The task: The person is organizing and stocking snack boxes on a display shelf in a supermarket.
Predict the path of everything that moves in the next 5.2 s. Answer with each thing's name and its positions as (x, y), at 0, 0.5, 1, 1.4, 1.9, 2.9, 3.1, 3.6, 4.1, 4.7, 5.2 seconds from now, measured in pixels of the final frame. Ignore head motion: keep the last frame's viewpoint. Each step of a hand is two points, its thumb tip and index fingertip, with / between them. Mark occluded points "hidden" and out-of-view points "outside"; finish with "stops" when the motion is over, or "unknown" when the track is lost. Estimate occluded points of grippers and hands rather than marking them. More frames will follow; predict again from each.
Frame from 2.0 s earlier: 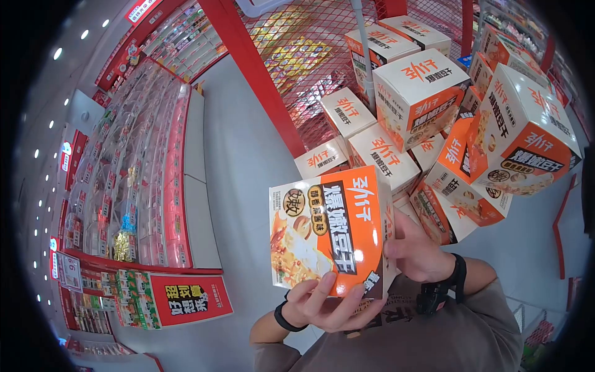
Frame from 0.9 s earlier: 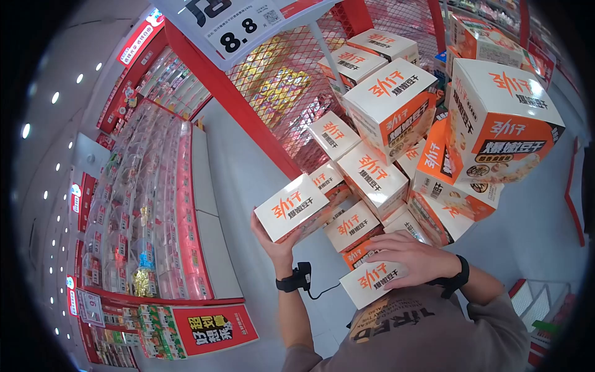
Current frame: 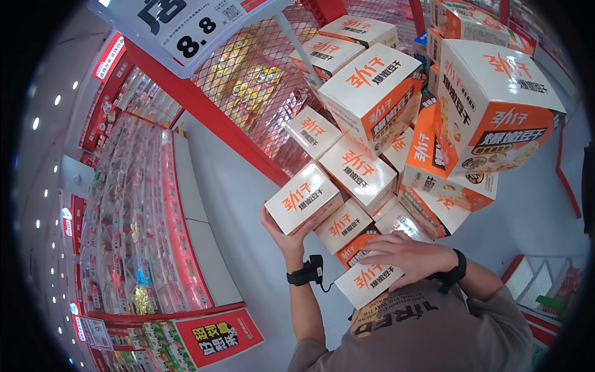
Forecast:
white and orange snack box: (303, 200) (307, 197) (318, 202) stops
white and orange snack box: (369, 280) (370, 281) (368, 280) (366, 280) (365, 282) (360, 283) (360, 284) (348, 271) (309, 285) (278, 176) (272, 172)
left hand: (311, 221)/(264, 203) (313, 217)/(273, 201) (301, 228)/(297, 216) (346, 250)/(314, 231) (344, 247)/(311, 230) (307, 221)/(313, 224) (307, 222)/(311, 222) (355, 299)/(320, 254) (324, 298)/(278, 265) (287, 191)/(257, 177) (263, 206)/(238, 196)
right hand: (394, 291)/(363, 263) (394, 292)/(362, 264) (397, 287)/(362, 264) (395, 287)/(358, 265) (395, 287)/(360, 264) (390, 289)/(356, 263) (387, 289)/(359, 255) (373, 274)/(351, 238) (381, 286)/(358, 242) (430, 299)/(419, 268) (539, 175)/(560, 107)

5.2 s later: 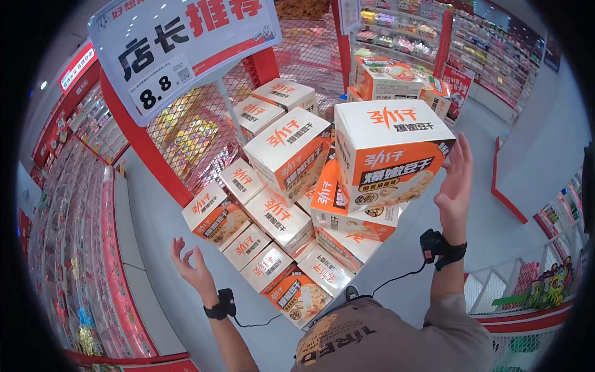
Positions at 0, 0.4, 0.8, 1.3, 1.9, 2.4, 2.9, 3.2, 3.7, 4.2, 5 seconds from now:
white and orange snack box: (390, 153) (397, 154) (334, 296) (203, 256) (232, 232) (222, 225) stops
white and orange snack box: (346, 206) (346, 206) (346, 206) (346, 206) (356, 198) (362, 200) (307, 257) (236, 281) (248, 253) stops
white and orange snack box: (290, 153) (290, 153) (290, 153) (290, 153) (290, 153) (290, 153) (290, 153) (290, 153) (290, 153) (284, 162) (295, 328)
left hand: (197, 247)/(175, 237) (259, 293)/(246, 268) (296, 309)/(227, 268) (212, 281)/(171, 260) (243, 255)/(218, 240) (214, 265)/(189, 254) (292, 296)/(290, 263) (247, 304)/(212, 279) (260, 276)/(231, 264) (264, 283)/(238, 269) (233, 332)/(235, 305)
right hand: (432, 195)/(459, 135) (416, 185)/(424, 126) (377, 312)/(369, 227) (432, 225)/(433, 162) (388, 242)/(402, 159) (381, 255)/(403, 173) (334, 313)/(332, 307) (367, 281)/(384, 225) (377, 223)/(377, 189) (309, 166)/(263, 126) (312, 321)/(275, 303)

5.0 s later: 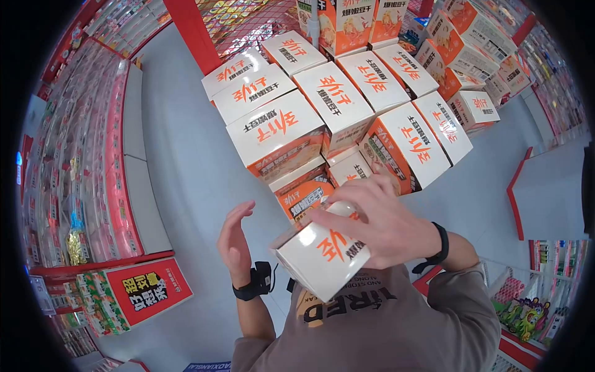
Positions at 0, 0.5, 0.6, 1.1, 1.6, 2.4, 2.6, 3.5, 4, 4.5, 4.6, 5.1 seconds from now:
white and orange snack box: (324, 251) (296, 197) (297, 197) (304, 195) (311, 194) (315, 217) (315, 211) (333, 198) (334, 165) stops
white and orange snack box: (443, 126) (443, 126) (443, 126) (443, 126) (443, 126) (443, 126) (443, 126) (444, 128) (505, 150) (335, 225) (325, 225) (418, 237)
left hand: (236, 242)/(245, 203) (306, 224)/(268, 190) (307, 221)/(271, 191) (302, 226)/(268, 192) (300, 228)/(269, 197) (294, 231)/(292, 229) (292, 225)/(291, 224) (289, 215)/(286, 210) (273, 223)/(268, 205) (320, 253)/(279, 187) (318, 251)/(278, 194) (274, 167)/(219, 128)
right hand: (348, 247)/(316, 211) (316, 206)/(288, 175) (316, 209)/(294, 175) (457, 137)/(469, 113) (443, 144)/(459, 123) (443, 144)/(456, 121) (445, 144)/(459, 122) (449, 155)/(471, 128) (533, 194)/(555, 163) (392, 253)/(374, 158) (373, 250)/(347, 170) (471, 248)/(496, 144)

